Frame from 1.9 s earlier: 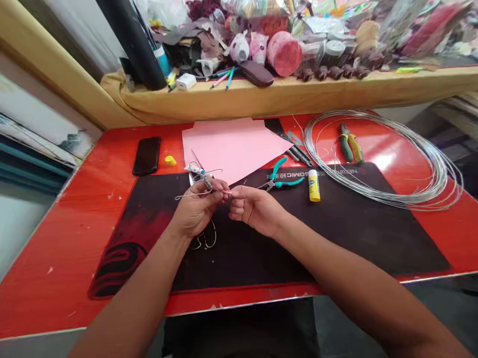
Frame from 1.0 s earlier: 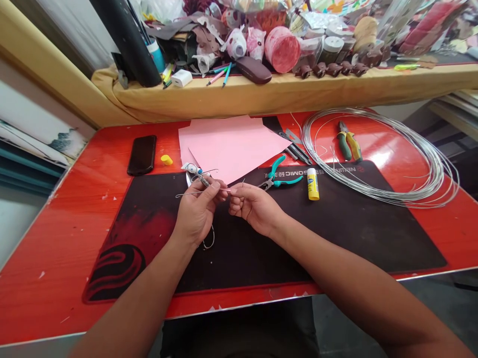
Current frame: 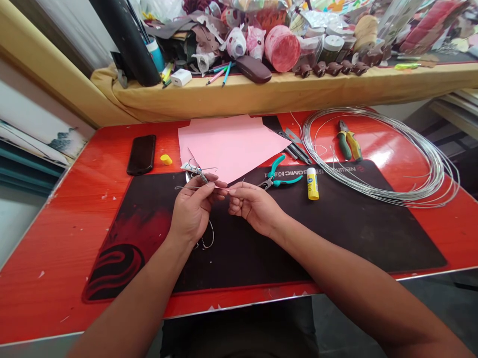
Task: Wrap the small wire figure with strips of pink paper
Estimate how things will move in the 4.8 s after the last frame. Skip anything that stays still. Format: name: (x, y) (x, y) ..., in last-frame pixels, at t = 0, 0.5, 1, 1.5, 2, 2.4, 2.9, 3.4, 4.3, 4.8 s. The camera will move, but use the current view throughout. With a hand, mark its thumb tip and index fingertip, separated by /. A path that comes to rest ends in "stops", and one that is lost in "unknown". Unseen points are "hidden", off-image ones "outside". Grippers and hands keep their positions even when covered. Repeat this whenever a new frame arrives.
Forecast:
left hand: (216, 183)/(216, 177) (220, 181)/(216, 180) (219, 182)/(213, 181) (222, 183)/(220, 181) (222, 185)/(217, 184) (223, 184)/(218, 183) (225, 187)/(222, 187) (219, 186)/(218, 186) (226, 189)/(221, 186) (217, 186)/(214, 184)

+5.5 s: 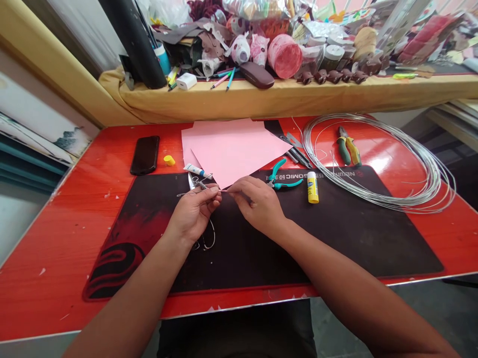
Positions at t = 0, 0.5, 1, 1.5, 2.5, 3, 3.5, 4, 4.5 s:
left hand: (218, 188)/(217, 186) (230, 194)/(225, 192) (226, 191)/(221, 189) (228, 190)/(220, 187) (222, 187)/(217, 185) (218, 189)/(215, 186) (220, 186)/(217, 184) (225, 186)/(224, 184) (223, 185)/(220, 185)

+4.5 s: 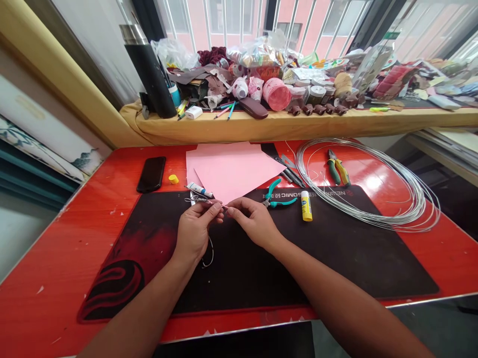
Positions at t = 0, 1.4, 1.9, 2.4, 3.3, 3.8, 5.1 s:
right hand: (229, 209)/(226, 211) (228, 211)/(224, 218) (228, 210)/(222, 216) (228, 209)/(225, 217) (229, 210)/(228, 217) (225, 215)/(226, 223) (226, 216)/(225, 224)

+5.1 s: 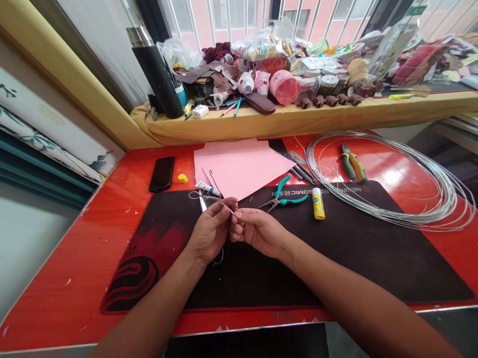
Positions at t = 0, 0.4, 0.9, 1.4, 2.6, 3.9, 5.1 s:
left hand: (231, 207)/(235, 201) (231, 207)/(230, 207) (227, 202)/(226, 204) (227, 202)/(227, 203) (225, 202)/(224, 201) (221, 200)/(224, 200) (226, 199)/(230, 203)

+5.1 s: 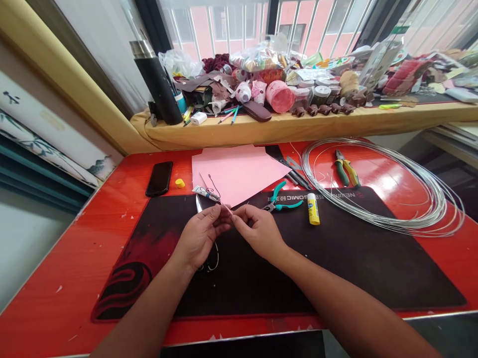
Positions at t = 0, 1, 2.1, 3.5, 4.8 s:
small wire figure: (218, 202) (211, 203) (217, 211) stops
left hand: (221, 205)/(226, 209) (218, 206)/(221, 204) (234, 213)/(230, 212) (229, 212)/(223, 209) (235, 214)/(230, 212)
right hand: (233, 216)/(233, 223) (238, 209)/(234, 207) (237, 218)/(233, 222) stops

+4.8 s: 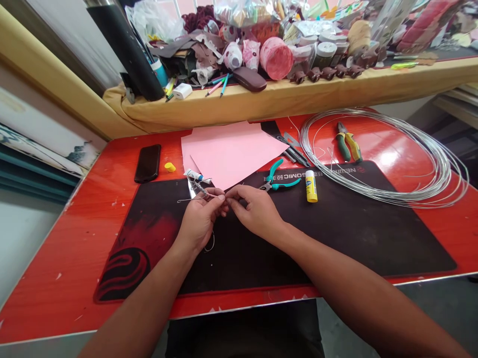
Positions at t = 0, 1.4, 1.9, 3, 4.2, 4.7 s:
right hand: (232, 200)/(225, 202) (225, 195)/(227, 202) (228, 193)/(227, 196) (227, 197)/(228, 195) (232, 191)/(231, 190) (230, 195)/(229, 195)

